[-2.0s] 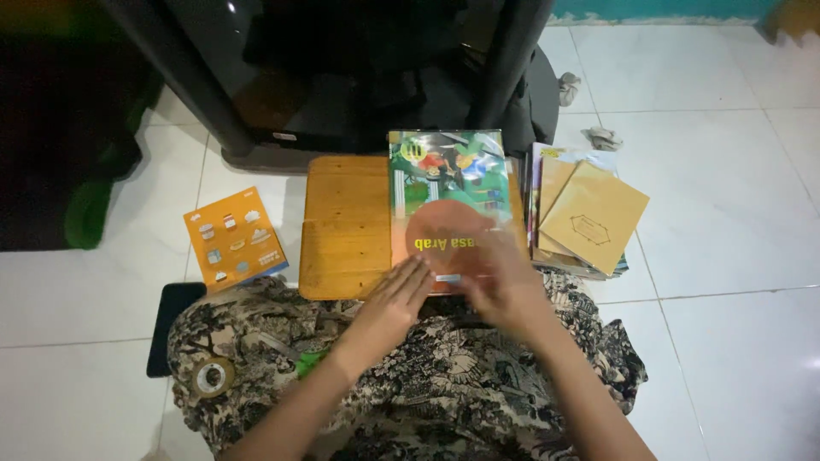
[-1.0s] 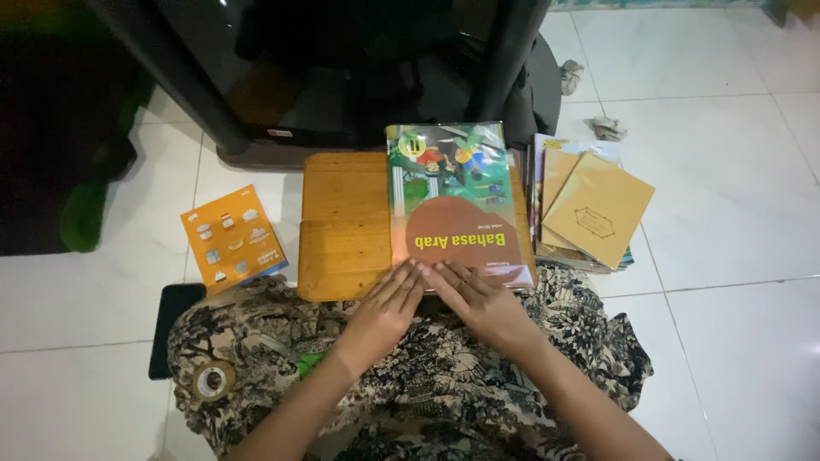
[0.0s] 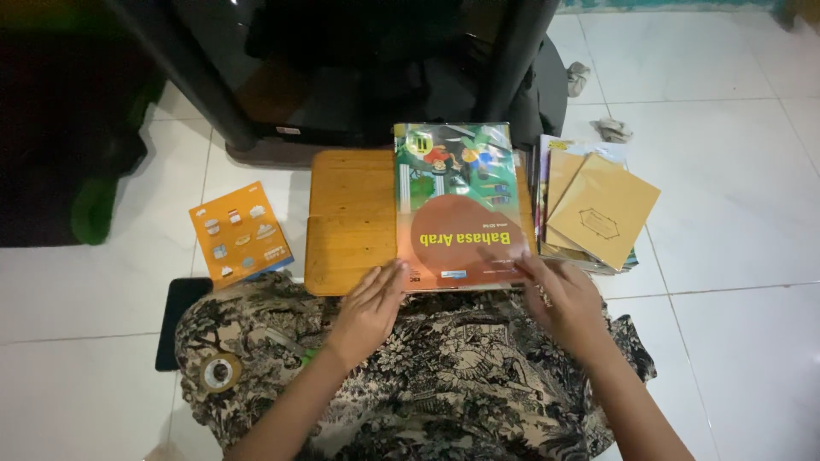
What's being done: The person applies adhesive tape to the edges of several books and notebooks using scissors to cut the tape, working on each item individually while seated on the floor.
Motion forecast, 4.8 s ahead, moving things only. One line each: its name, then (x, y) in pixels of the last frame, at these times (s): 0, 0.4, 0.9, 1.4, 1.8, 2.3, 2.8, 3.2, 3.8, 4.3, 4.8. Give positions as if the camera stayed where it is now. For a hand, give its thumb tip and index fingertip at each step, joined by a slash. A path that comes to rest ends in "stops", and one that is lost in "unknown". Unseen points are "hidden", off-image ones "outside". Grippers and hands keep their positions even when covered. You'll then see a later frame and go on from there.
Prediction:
Bahasa Arab textbook: (459, 205) (460, 207) (460, 203) (404, 208) (412, 211) stops
left hand: (399, 297)/(404, 265) (401, 300)/(407, 270) (456, 280)/(453, 257) (315, 269)/(263, 252) (356, 286)/(325, 251) (410, 276)/(417, 239) (399, 278)/(410, 245) (398, 277)/(412, 244) stops
right hand: (525, 283)/(523, 250) (530, 287)/(518, 261) (509, 254)/(506, 234) (438, 281)/(465, 207) (452, 276)/(464, 200) (456, 267)/(476, 197) (439, 267)/(440, 262) (416, 278)/(424, 278) (411, 275)/(421, 273) (405, 277)/(420, 273) (410, 277)/(428, 278)

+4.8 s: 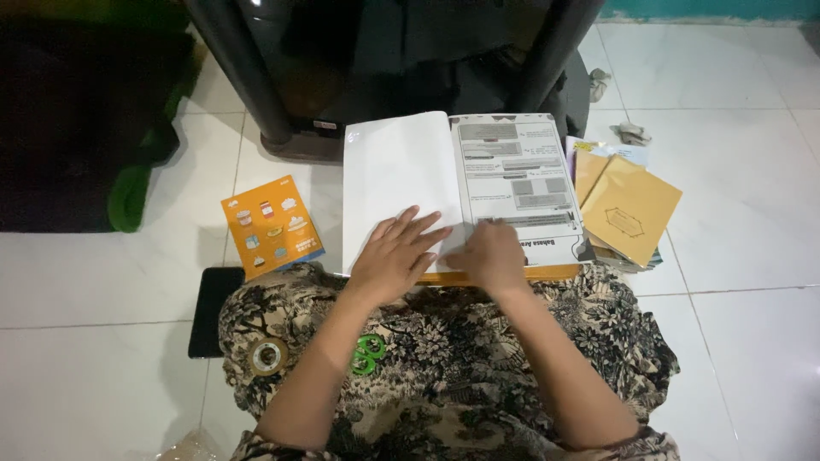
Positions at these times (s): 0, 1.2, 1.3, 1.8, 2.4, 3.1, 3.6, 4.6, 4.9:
roll of adhesive tape: (266, 356) (266, 356) (266, 356) (263, 365) (296, 363) (329, 350) (328, 357) (336, 368) (339, 369)
green-handled scissors: (369, 351) (369, 351) (369, 351) (345, 342) (352, 333) (373, 314) (371, 315) (406, 365) (401, 363)
left hand: (436, 253)/(447, 227) (381, 262)/(378, 226) (322, 276)/(313, 241) (277, 386)/(241, 347) (305, 382)/(280, 340) (337, 373)/(332, 333) (335, 379)/(332, 327) (341, 396)/(346, 337) (345, 397)/(348, 336)
right hand: (446, 259)/(464, 261) (436, 269)/(451, 262) (405, 303)/(413, 293) (346, 357)/(347, 337) (316, 334)/(311, 339) (338, 312)/(343, 312) (348, 305)/(347, 310) (418, 411)/(398, 387) (406, 404)/(392, 388)

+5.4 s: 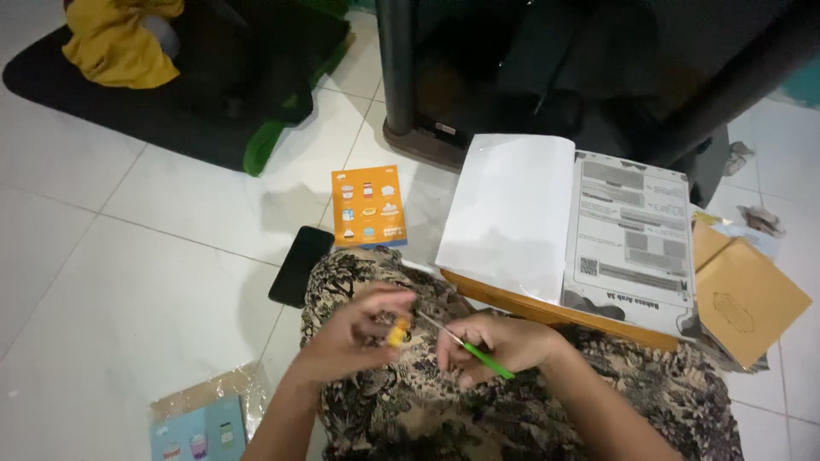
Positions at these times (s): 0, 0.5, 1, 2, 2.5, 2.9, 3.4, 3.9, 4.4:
roll of adhesive tape: (397, 333) (298, 225) (320, 219) (361, 208) stops
green-handled scissors: (469, 347) (388, 226) (420, 214) (432, 216) stops
piece of clear tape: (413, 307) hidden hidden (463, 256) (532, 258) (494, 264) (471, 264) (479, 264) (470, 262)
left hand: (401, 354)/(411, 297) (321, 228)/(315, 202) (363, 216)/(363, 188) (448, 233)/(466, 250) (454, 256)/(449, 241) (452, 255)/(447, 238) (444, 255)/(451, 243) (452, 253)/(454, 240) (459, 254)/(461, 243)
right hand: (457, 385)/(442, 361) (375, 239)/(398, 212) (411, 228)/(417, 225) (483, 273)/(481, 250) (538, 263)/(537, 259) (496, 265)/(497, 262) (476, 259)/(487, 263) (484, 259)/(496, 267) (480, 256)/(494, 262)

